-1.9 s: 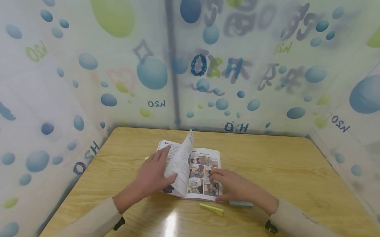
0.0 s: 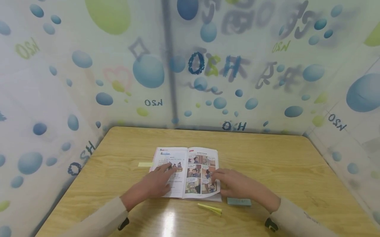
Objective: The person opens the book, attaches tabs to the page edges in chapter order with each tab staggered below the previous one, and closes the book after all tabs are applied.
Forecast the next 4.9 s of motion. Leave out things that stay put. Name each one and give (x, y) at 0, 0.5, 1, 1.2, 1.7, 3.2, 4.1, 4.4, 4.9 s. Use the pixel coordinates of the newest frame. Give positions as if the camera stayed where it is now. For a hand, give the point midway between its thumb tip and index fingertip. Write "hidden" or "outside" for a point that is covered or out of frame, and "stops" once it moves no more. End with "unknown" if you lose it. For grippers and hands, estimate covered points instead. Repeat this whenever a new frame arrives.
left hand: (170, 177) (187, 177) (197, 181) (196, 180) (183, 173) (172, 177) (181, 183) (186, 184) (187, 176)
right hand: (213, 187) (212, 181) (208, 176) (206, 175) (212, 172) (211, 193) (203, 194) (198, 191) (199, 192)

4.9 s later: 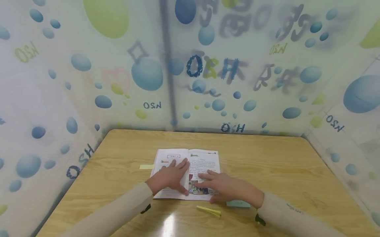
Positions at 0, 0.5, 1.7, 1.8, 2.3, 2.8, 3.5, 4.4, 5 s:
left hand: (186, 178) (187, 167) (182, 194) (181, 195) (181, 192) (178, 200) (178, 185) stops
right hand: (198, 194) (199, 195) (193, 191) (193, 191) (193, 191) (202, 190) (220, 186) (233, 189) (235, 189)

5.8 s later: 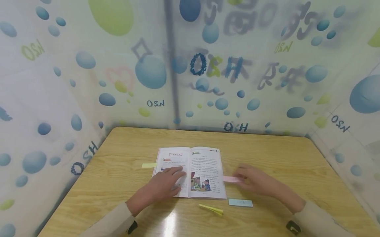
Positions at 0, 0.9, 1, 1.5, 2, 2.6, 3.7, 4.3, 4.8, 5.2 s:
pink sticky tab pad: (233, 180) (224, 177) (223, 177) (215, 176) (213, 176) (205, 176) (202, 178) stops
left hand: (180, 181) (181, 180) (182, 179) (189, 176) (193, 176) (196, 177) (195, 180) stops
right hand: (231, 182) (222, 179) (221, 179) (215, 178) (212, 178) (203, 179) (202, 180) (202, 180) (205, 179) (206, 178)

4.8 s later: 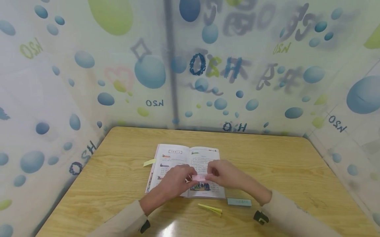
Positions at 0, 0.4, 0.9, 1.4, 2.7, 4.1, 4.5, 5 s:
pink sticky tab pad: (200, 178) (200, 178) (199, 179) (197, 179) (194, 175) (183, 210) stops
single pink sticky tab: hidden hidden (198, 176) (196, 176) (210, 166) (228, 162) stops
left hand: (194, 180) (194, 180) (194, 180) (193, 180) (186, 177) (174, 212) (175, 210) (179, 203)
right hand: (204, 178) (205, 178) (197, 177) (194, 177) (212, 165) (229, 163) stops

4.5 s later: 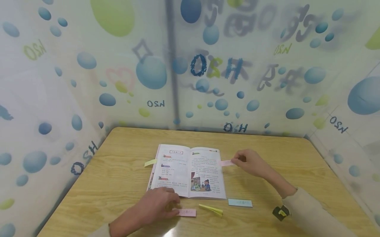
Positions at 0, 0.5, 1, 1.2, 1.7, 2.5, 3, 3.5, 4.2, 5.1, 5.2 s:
left hand: (175, 210) (180, 203) (188, 197) (189, 198) (188, 200) (198, 181) (209, 165) (214, 162) (212, 165) stops

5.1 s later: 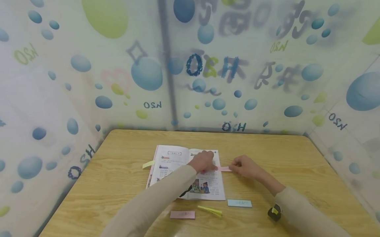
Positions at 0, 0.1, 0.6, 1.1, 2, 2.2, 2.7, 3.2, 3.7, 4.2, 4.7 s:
single pink sticky tab: (225, 169) (225, 169) (225, 169) (225, 169) (225, 169) (225, 169) (225, 169) (224, 159) (215, 152) (214, 150) (195, 143)
left hand: (211, 166) (211, 165) (205, 166) (196, 184) (172, 187) (172, 187) (172, 189) (171, 189) (188, 181) (194, 182) (183, 167)
right hand: (227, 169) (228, 169) (232, 167) (228, 167) (210, 194) (211, 194) (214, 191) (213, 182) (205, 176) (204, 175) (210, 174)

